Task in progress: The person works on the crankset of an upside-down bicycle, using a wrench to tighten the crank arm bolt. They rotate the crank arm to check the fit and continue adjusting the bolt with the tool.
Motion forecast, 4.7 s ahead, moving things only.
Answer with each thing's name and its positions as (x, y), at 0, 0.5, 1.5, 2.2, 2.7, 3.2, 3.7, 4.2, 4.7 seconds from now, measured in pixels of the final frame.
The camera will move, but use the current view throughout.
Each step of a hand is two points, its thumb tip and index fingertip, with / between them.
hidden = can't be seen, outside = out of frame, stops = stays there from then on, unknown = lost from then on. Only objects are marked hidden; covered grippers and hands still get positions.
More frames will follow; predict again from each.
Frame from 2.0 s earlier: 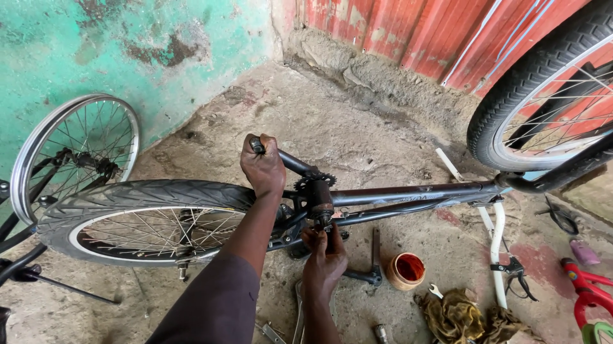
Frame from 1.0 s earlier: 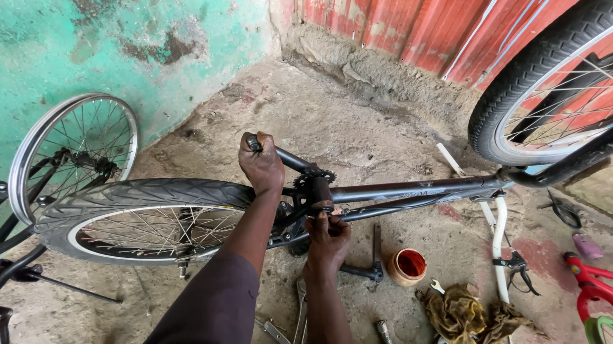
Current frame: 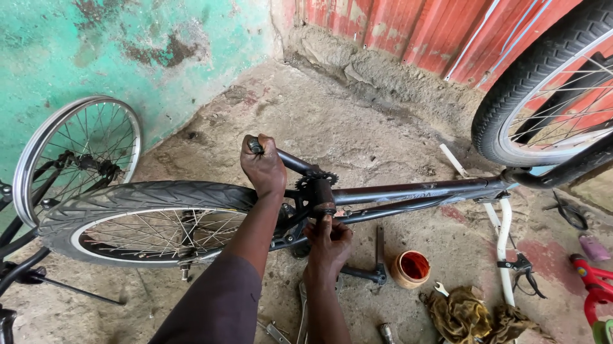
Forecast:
right hand: (328, 218)/(329, 224) (314, 219)/(325, 225) (325, 219)/(340, 219) (322, 224)/(332, 223) (321, 221)/(334, 219) (330, 218)/(331, 224) (314, 220)/(332, 220) (318, 220)/(335, 220) (320, 219)/(332, 222)

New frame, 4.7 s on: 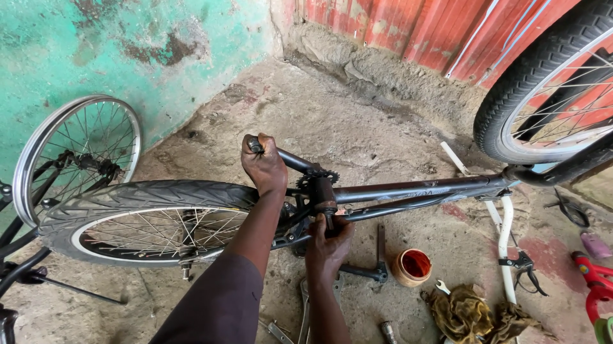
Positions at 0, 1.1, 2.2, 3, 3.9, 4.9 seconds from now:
right hand: (321, 217)/(332, 220) (314, 222)/(337, 215) (314, 219)/(341, 218) (324, 216)/(331, 224) (314, 216)/(339, 220) (327, 230)/(337, 229)

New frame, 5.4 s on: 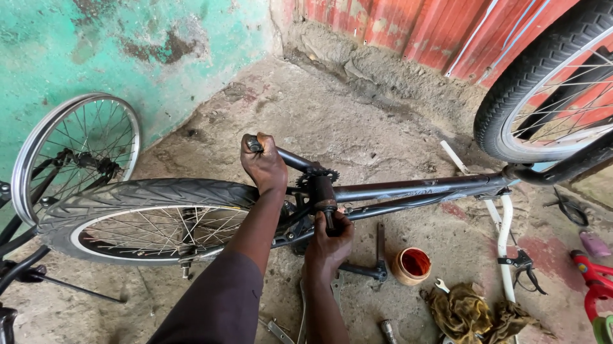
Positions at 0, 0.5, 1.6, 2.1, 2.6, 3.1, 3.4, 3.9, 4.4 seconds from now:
right hand: (318, 215)/(332, 217) (320, 217)/(334, 218) (320, 216)/(335, 217) (318, 213)/(333, 214) (319, 219)/(335, 217) (335, 262)/(351, 263) (328, 315)/(334, 317) (326, 314)/(323, 315) (329, 314)/(328, 309)

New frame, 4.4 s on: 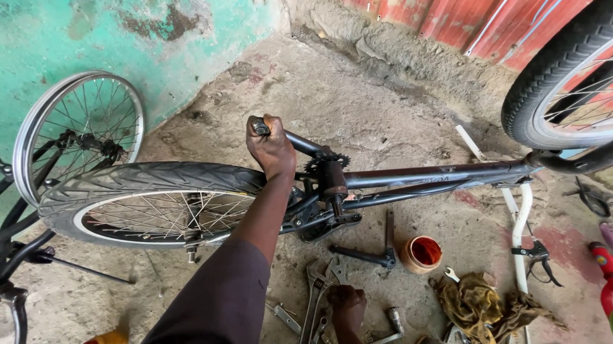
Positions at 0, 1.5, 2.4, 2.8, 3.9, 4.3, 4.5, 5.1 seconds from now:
dark metal ring nut: hidden (340, 226) (343, 214) (341, 200) (338, 195) stops
left hand: (272, 118)/(268, 136) (276, 121)/(269, 138) (278, 113)/(275, 131) (301, 101)/(294, 122) (293, 97)/(288, 114) (294, 99)/(291, 117) (291, 108)/(283, 121) (294, 110)/(284, 120)
right hand: (335, 299)/(334, 294) (346, 234)/(349, 226) (344, 218)/(354, 216) (331, 209)/(347, 203) (328, 201)/(345, 201) (330, 201)/(343, 201) (332, 204)/(347, 204) (328, 202)/(341, 201)

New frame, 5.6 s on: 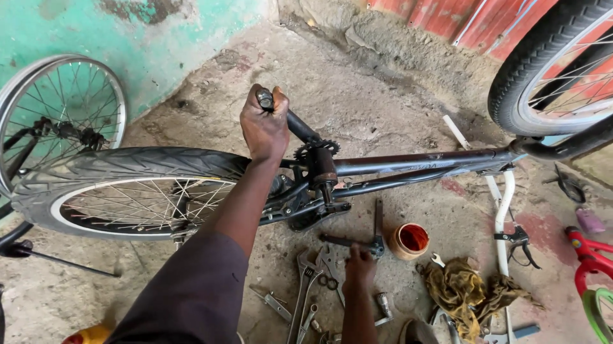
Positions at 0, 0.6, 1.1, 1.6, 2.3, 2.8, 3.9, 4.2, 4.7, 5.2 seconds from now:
black crank arm with sprocket: (299, 127) (302, 121) (304, 120) (305, 118) (310, 120) (312, 122) (312, 121) (313, 122) (306, 125) (278, 121)
flat metal washer: (323, 280) hidden hidden (345, 201) (340, 194) (334, 195) (332, 180) (332, 182) (325, 183) (325, 183)
dark metal locknut: (332, 284) hidden hidden hidden hidden hidden hidden hidden hidden (322, 209)
left hand: (283, 97)/(272, 105) (281, 85)/(273, 100) (290, 84)/(280, 102) (293, 79)/(283, 96) (298, 82)/(291, 97) (303, 84)/(293, 97) (303, 77)/(293, 93) (304, 78)/(295, 91) (303, 82)/(278, 73) (241, 108)/(253, 102)
right hand: (356, 246)/(351, 249) (326, 282)/(331, 275) (347, 257)/(342, 265) (352, 208)/(355, 196) (331, 206)/(335, 207) (325, 206)/(344, 193) (325, 186)/(340, 186) (323, 188)/(344, 186) (326, 223)/(322, 226) (329, 218)/(335, 204)

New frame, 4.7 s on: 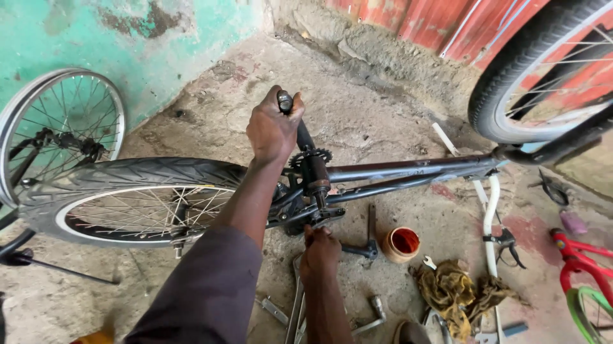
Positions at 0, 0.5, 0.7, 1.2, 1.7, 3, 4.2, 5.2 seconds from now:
black crank arm with sprocket: (303, 136) (275, 132) (286, 134) (290, 130) (288, 128) (293, 129) (293, 130) (295, 135)
dark metal locknut: hidden (317, 213) (323, 216) (323, 213) (322, 200) (324, 193) (323, 194) (325, 199)
left hand: (300, 96)/(277, 87) (241, 120)/(252, 114) (256, 120)/(262, 111) (255, 111)/(273, 112) (255, 111)/(273, 111) (263, 112)/(275, 106) (262, 114)/(273, 108) (265, 119)/(277, 122)
right hand: (321, 230)/(317, 232) (324, 224)/(330, 211) (330, 221)/(329, 212) (334, 223)/(330, 206) (322, 210)/(331, 206) (327, 197)/(331, 200) (330, 198)/(336, 205) (332, 204)/(327, 209)

